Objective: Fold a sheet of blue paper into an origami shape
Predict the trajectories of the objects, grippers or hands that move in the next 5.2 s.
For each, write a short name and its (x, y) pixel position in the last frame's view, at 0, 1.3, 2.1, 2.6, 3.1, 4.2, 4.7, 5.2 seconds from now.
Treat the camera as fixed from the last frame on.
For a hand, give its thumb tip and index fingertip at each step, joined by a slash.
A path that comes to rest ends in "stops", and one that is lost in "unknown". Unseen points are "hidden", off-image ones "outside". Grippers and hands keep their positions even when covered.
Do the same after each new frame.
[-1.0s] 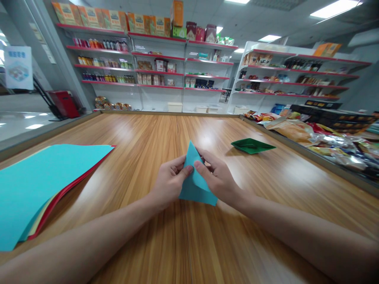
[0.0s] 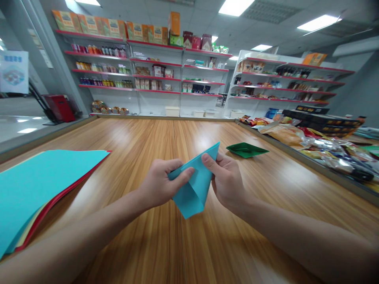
folded blue paper: (194, 181) (199, 189) (202, 189) (201, 190) (201, 187) (202, 182) (202, 179) (204, 182)
left hand: (193, 171)/(176, 184) (195, 181)/(183, 198) (194, 182)/(182, 198) (193, 184)/(183, 201) (195, 186)/(185, 202) (197, 177)/(191, 195) (197, 176)/(200, 186) (198, 178)/(199, 190)
right hand: (204, 155)/(202, 164) (202, 162)/(207, 176) (219, 156)/(199, 169) (218, 156)/(202, 171) (210, 160)/(204, 174) (214, 155)/(198, 161) (214, 151)/(195, 154) (216, 150)/(199, 161)

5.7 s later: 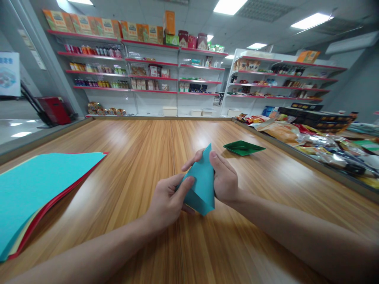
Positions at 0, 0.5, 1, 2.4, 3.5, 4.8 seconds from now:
left hand: (194, 178)/(196, 189) (195, 181)/(196, 193) (196, 182)/(196, 194) (196, 182)/(201, 184) (196, 181)/(199, 191) (197, 182)/(198, 193)

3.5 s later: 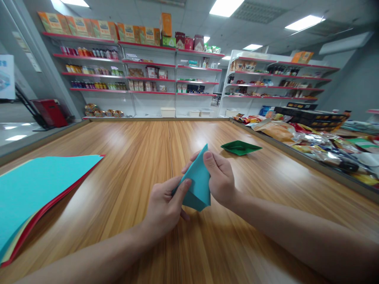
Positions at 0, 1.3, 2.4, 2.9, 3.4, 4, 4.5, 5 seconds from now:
folded blue paper: (197, 180) (199, 179) (198, 180) (199, 188) (199, 187) (194, 182) (190, 178) (184, 175)
left hand: (191, 183)/(195, 192) (193, 183)/(194, 194) (193, 182)/(195, 195) (193, 182)/(194, 194) (192, 181)/(190, 199) (189, 177)/(190, 189) (184, 173)/(186, 181) (181, 168)/(180, 179)
right hand: (208, 152)/(192, 161) (210, 146)/(196, 159) (202, 152)/(209, 169) (198, 151)/(209, 169) (198, 152)/(208, 171) (194, 155)/(202, 172) (193, 159)/(203, 177) (187, 169)/(195, 185)

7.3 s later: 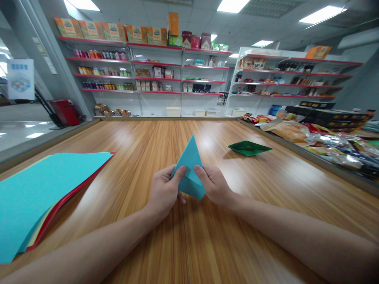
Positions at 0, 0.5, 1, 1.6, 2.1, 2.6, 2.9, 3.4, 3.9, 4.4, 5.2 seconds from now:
folded blue paper: (191, 170) (189, 169) (186, 168) (183, 164) (182, 165) (185, 170) (185, 170) (190, 174) (193, 188) (183, 193) (184, 206)
left hand: (188, 166)/(189, 174) (186, 166)/(187, 173) (183, 162)/(182, 173) (180, 159)/(177, 170) (179, 159)/(177, 170) (181, 161)/(178, 172) (180, 160)/(178, 172) (185, 165)/(181, 178) (191, 171)/(189, 185) (182, 159)/(173, 179) (192, 165)/(181, 186)
right hand: (196, 167)/(199, 181) (195, 168)/(200, 182) (192, 173)/(203, 190) (188, 188)/(204, 195) (195, 175)/(204, 191) (193, 182)/(204, 197) (190, 188)/(207, 196) (193, 180)/(210, 191) (198, 169)/(212, 186) (184, 187)/(197, 212) (177, 227)/(193, 240)

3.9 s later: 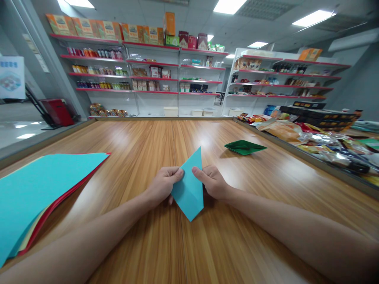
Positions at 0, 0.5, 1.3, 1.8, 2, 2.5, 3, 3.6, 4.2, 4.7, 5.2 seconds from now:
folded blue paper: (189, 187) (180, 192) (181, 204) (180, 202) (178, 206) (177, 215) (178, 212) (175, 212) (170, 220) (172, 217) (173, 217)
left hand: (187, 169)/(186, 183) (179, 159)/(169, 178) (188, 164)/(177, 185) (185, 163)/(173, 183) (185, 164)/(174, 186) (190, 171)/(181, 195) (187, 169)/(178, 192) (187, 167)/(180, 189) (189, 170)/(178, 192) (189, 169)/(179, 191) (189, 168)/(181, 194)
right hand: (194, 168)/(208, 184) (180, 186)/(194, 210) (173, 225)/(189, 237) (175, 208)/(189, 224) (180, 195)/(188, 220) (183, 197)/(196, 222) (186, 180)/(198, 208) (184, 180)/(196, 208) (193, 166)/(203, 195) (190, 173)/(199, 195) (182, 191)/(196, 214)

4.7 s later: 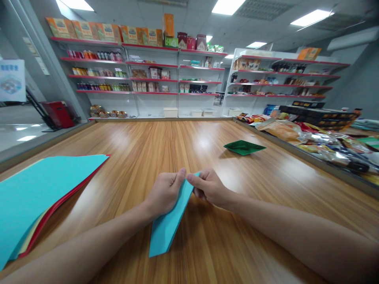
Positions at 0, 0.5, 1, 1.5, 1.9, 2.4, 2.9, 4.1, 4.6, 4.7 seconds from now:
folded blue paper: (170, 219) (171, 219) (167, 222) (170, 216) (167, 224) (162, 228) (163, 228) (168, 224) (148, 248) (151, 244)
left hand: (187, 170)/(177, 193) (187, 170)/(179, 195) (192, 176)/(178, 198) (186, 169)/(177, 192) (190, 174)/(183, 199) (193, 176)/(197, 206) (193, 178)/(201, 199) (189, 175)/(191, 195) (184, 183)/(172, 195) (184, 179)/(170, 191)
right hand: (188, 175)/(197, 196) (179, 193)/(193, 215) (199, 159)/(203, 192) (183, 184)/(193, 212) (181, 193)/(196, 216) (187, 184)/(197, 206) (196, 170)/(197, 195) (188, 171)/(194, 198) (163, 196)/(181, 217) (163, 193)/(180, 218)

